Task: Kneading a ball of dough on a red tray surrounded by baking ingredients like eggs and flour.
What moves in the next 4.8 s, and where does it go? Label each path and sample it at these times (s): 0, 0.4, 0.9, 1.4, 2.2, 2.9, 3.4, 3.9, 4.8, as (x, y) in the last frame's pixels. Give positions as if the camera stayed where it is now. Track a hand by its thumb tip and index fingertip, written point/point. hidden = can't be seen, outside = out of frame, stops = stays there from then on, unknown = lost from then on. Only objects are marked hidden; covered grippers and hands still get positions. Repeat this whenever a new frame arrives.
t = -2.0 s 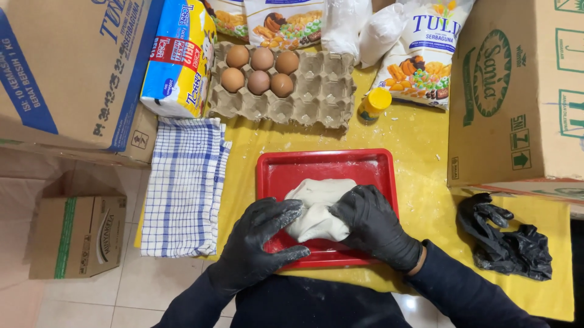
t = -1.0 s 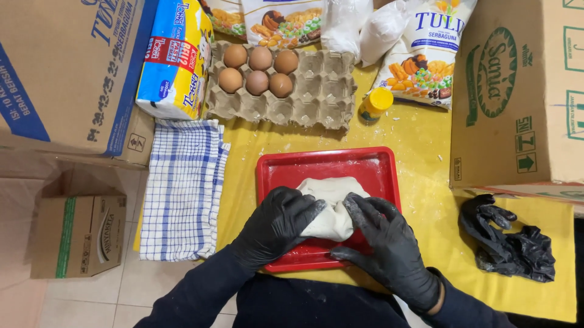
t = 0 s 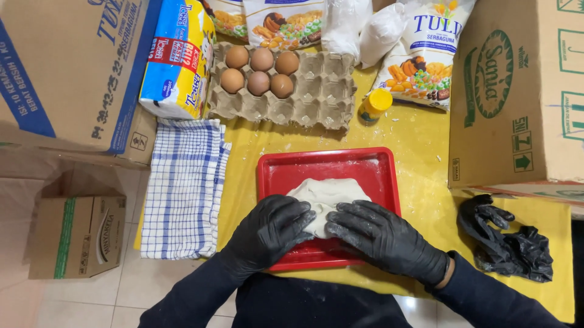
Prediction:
left hand: (309, 229)/(311, 211) (323, 226)/(320, 194) (313, 198)/(317, 185) (313, 208)/(305, 202) (313, 230)/(303, 197) (315, 248)/(298, 202) (337, 225)/(315, 201) (329, 221)/(315, 216) (319, 199)/(323, 196)
right hand: (346, 245)/(330, 225) (332, 231)/(333, 194) (334, 221)/(333, 185) (334, 219)/(342, 202) (319, 215)/(321, 198) (342, 236)/(354, 201) (325, 232)/(337, 199) (333, 233)/(338, 208) (346, 212)/(342, 205)

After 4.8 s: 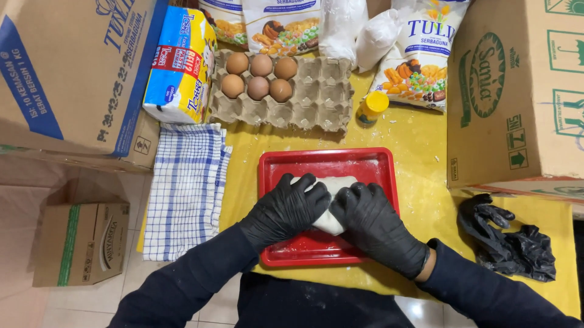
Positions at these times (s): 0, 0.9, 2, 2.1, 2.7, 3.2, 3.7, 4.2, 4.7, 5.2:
white dough: (328, 203) (333, 200) (329, 200) (330, 201) (325, 197) (331, 197) (331, 193) stops
left hand: (317, 198)/(321, 195) (338, 220)/(322, 195) (318, 211)/(319, 201) (327, 225)/(318, 202) (320, 238)/(320, 200) (324, 203)/(313, 195) (325, 203)/(320, 182) (325, 235)/(320, 174) (325, 217)/(316, 168) (323, 197)/(316, 173)
right hand: (344, 211)/(340, 204) (343, 226)/(342, 206) (336, 228)/(335, 201) (342, 232)/(336, 201) (335, 239)/(334, 206) (332, 226)/(336, 194) (333, 223)/(335, 184) (331, 228)/(336, 174) (327, 209)/(329, 168) (332, 209)/(337, 169)

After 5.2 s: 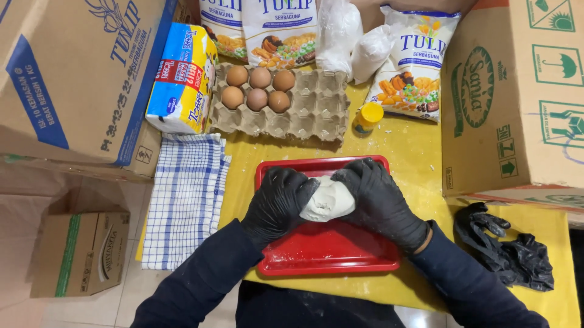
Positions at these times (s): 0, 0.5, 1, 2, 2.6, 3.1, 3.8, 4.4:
white dough: (327, 199) (325, 213) (322, 213) (325, 206) (330, 205) (329, 208) (327, 206) (326, 224)
left hand: (321, 207)/(314, 183) (314, 247)/(317, 186) (311, 228)/(312, 200) (313, 232)/(306, 192) (334, 225)/(315, 188) (330, 213)/(322, 195) (319, 229)/(320, 194) (325, 244)/(321, 192)
right hand: (330, 218)/(334, 179) (329, 248)/(334, 202) (325, 229)/(323, 196) (332, 220)/(332, 188) (357, 224)/(356, 184) (358, 220)/(351, 197) (338, 214)/(335, 189) (338, 240)/(336, 190)

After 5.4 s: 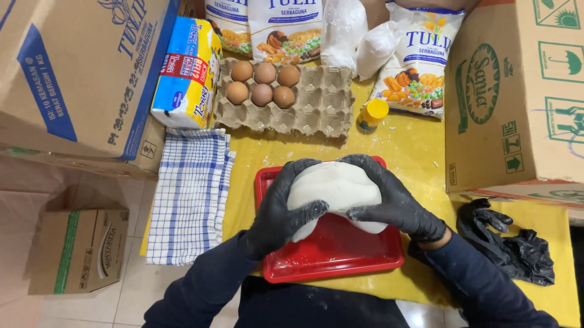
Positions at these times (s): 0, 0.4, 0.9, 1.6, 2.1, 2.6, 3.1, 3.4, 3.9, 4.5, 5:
white dough: (334, 193) (338, 223) (337, 220) (336, 204) (332, 216) (331, 216) (329, 215) (327, 215) (327, 215) (324, 215) (325, 210)
left hand: (328, 204)/(315, 161) (303, 222)/(307, 183) (300, 230)/(291, 206) (343, 252)/(325, 180) (329, 247)/(330, 216) (319, 244)/(318, 221) (323, 252)/(320, 224) (316, 235)/(315, 224) (317, 254)/(312, 228) (319, 243)/(318, 212) (324, 224)/(316, 213)
right hand: (343, 216)/(339, 161) (375, 212)/(350, 168) (369, 252)/(368, 168) (339, 213)/(349, 188) (341, 245)/(342, 217) (350, 241)/(348, 218) (344, 262)/(341, 228) (340, 241)/(340, 223) (354, 255)/(345, 235) (333, 247)/(328, 212) (335, 241)/(338, 203)

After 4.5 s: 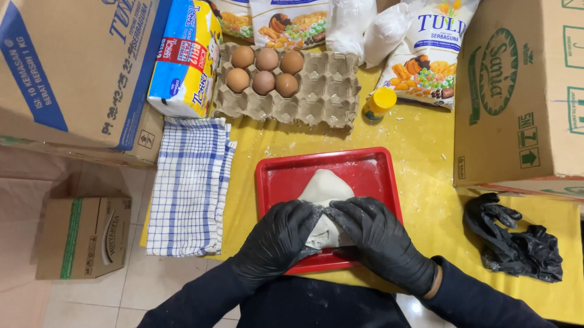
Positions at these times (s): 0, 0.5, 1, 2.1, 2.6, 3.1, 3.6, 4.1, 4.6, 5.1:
white dough: (325, 210) (326, 205) (326, 198) (326, 191) (331, 195) (332, 196) (326, 200) (325, 193) stops
left hand: (319, 238)/(318, 207) (324, 220)/(316, 208) (326, 223)/(312, 196) (330, 224)/(321, 190) (325, 229)/(320, 181) (330, 194)/(317, 183) (329, 231)/(317, 178) (323, 227)/(316, 180) (318, 222)/(315, 187) (321, 231)/(307, 170)
right hand: (333, 242)/(329, 207) (336, 236)/(339, 198) (331, 223)/(333, 193) (333, 222)/(333, 178) (330, 223)/(334, 192) (338, 234)/(343, 194) (341, 235)/(340, 190) (327, 224)/(327, 181) (330, 226)/(325, 183) (339, 228)/(345, 161)

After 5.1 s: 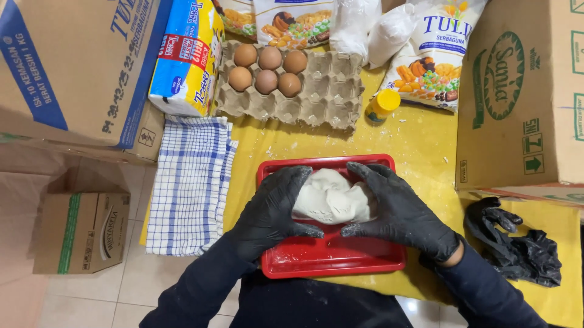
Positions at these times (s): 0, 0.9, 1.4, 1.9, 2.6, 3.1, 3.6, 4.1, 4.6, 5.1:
white dough: (332, 196) (328, 197) (328, 204) (330, 213) (333, 207) (332, 212) (336, 214) (334, 214) stops
left hand: (323, 235)/(310, 172) (333, 223)/(321, 169) (331, 229)/(325, 181) (324, 228)/(321, 202) (329, 229)/(311, 183) (329, 225)/(320, 197) (328, 229)/(327, 197) (324, 240)/(316, 193) (329, 238)/(328, 196) (326, 234)/(325, 198)
right hand: (342, 232)/(349, 164) (324, 232)/(328, 163) (331, 234)/(329, 187) (335, 227)/(333, 195) (343, 223)/(342, 186) (341, 233)/(331, 180) (348, 233)/(339, 195) (355, 234)/(357, 181) (337, 238)/(340, 197) (336, 248)/(344, 203)

